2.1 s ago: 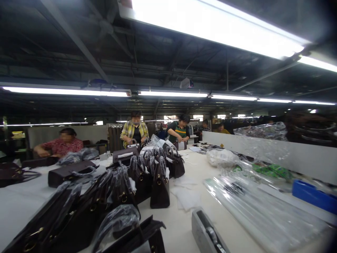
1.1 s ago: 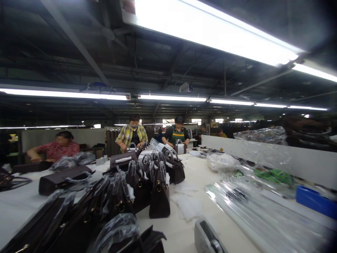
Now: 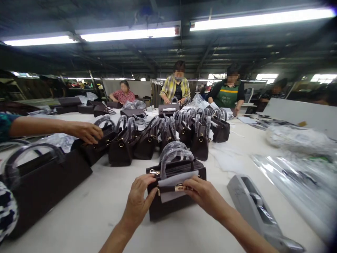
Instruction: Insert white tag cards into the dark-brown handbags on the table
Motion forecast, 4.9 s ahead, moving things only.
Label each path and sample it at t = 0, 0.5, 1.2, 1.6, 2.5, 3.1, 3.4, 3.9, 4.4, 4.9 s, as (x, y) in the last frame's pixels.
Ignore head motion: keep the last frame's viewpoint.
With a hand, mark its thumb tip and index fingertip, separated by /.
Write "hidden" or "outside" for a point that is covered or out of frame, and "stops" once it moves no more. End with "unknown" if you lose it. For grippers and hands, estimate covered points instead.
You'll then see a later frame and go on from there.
dark-brown handbag with plastic-wrapped handles: (176, 185) (175, 183) (177, 186) (176, 183) (178, 183) (174, 181) (173, 180) (173, 180) (172, 179) (170, 178)
white paper tag sheet: (178, 186) (188, 181) (189, 188) (189, 190) (192, 190) (192, 186) (193, 186) (196, 185) (194, 183) (194, 180)
left hand: (154, 189)/(155, 181) (183, 188)/(185, 186) (181, 190)/(186, 180) (179, 193)/(184, 192) (184, 189)/(186, 189) (181, 187)/(192, 179) (183, 188)/(195, 181) (191, 195)/(196, 181) (191, 187)/(193, 181) (194, 182)/(195, 178)
right hand: (187, 190)/(185, 190) (194, 180)/(196, 162) (203, 188)/(196, 177) (201, 191)/(193, 189) unknown

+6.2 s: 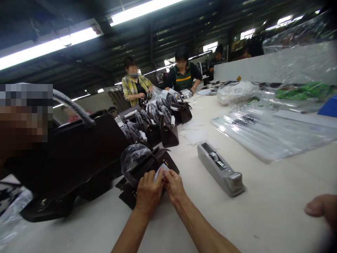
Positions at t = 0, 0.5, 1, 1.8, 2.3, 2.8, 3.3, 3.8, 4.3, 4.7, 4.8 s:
left hand: (159, 180)/(163, 169) (161, 172)/(158, 173) (156, 172)/(157, 171) (157, 172)/(157, 171) (158, 172)/(157, 171) (159, 172)/(157, 170) (158, 173)/(158, 172) (159, 173)/(158, 171) (159, 172)/(158, 171) (159, 169)/(158, 171) (159, 169)/(159, 171)
right hand: (165, 170)/(165, 173) (166, 168)/(164, 172) (164, 169)/(161, 174) (204, 160)/(200, 160) (228, 170)/(234, 170) (243, 183)/(253, 186) (225, 190)/(229, 197) (161, 172)/(164, 176) (162, 172)/(164, 175) (165, 170)/(168, 171) (168, 169)/(170, 171)

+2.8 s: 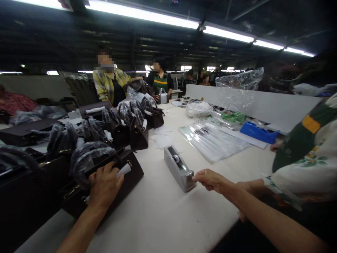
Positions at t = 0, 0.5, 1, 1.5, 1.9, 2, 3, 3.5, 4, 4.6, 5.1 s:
white paper tag sheet: (121, 172) (121, 173) (119, 174) (121, 173) (120, 171) (122, 171) (122, 172) (110, 184) stops
left hand: (122, 174)/(120, 173) (120, 175)/(120, 175) (121, 175)/(120, 174) (122, 174)/(120, 174) (122, 171)/(121, 173) (122, 171)/(121, 173) (123, 171)/(122, 175) (93, 200)/(88, 190) (97, 202)/(94, 194) (89, 201)/(96, 192) (90, 205)/(99, 196)
right hand: (193, 178)/(200, 180) (179, 185)/(182, 190) (124, 173)/(126, 178) (125, 174)/(127, 177) (129, 172)/(132, 173) (132, 171)/(134, 173) (128, 167)/(125, 174) (128, 171)/(125, 179) (104, 191)/(107, 194) stops

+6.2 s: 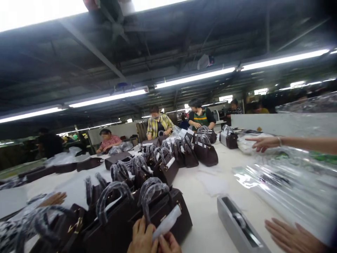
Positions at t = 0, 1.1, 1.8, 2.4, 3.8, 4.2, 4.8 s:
dark-brown handbag with plastic-wrapped handles: (164, 218) (162, 227) (161, 228) (162, 227) (163, 221) stops
left hand: (151, 240)/(156, 235) (159, 236)/(157, 232) (159, 235)/(157, 231) (159, 235)/(157, 231) (158, 238)/(157, 234) (158, 236)/(158, 232) (160, 235)/(158, 233)

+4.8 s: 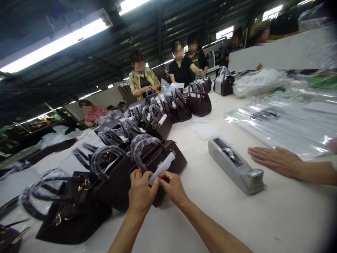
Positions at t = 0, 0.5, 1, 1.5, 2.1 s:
white paper tag sheet: (162, 167) (162, 167) (163, 167) (163, 168) (158, 173)
left hand: (156, 177)/(154, 177) (156, 176)/(153, 176) (155, 176)/(154, 177) (151, 182)/(152, 174) (147, 186)/(142, 172)
right hand: (158, 180)/(157, 181) (159, 179)/(159, 174) (162, 177)/(160, 181) (155, 180)/(154, 182) (170, 177)/(171, 173)

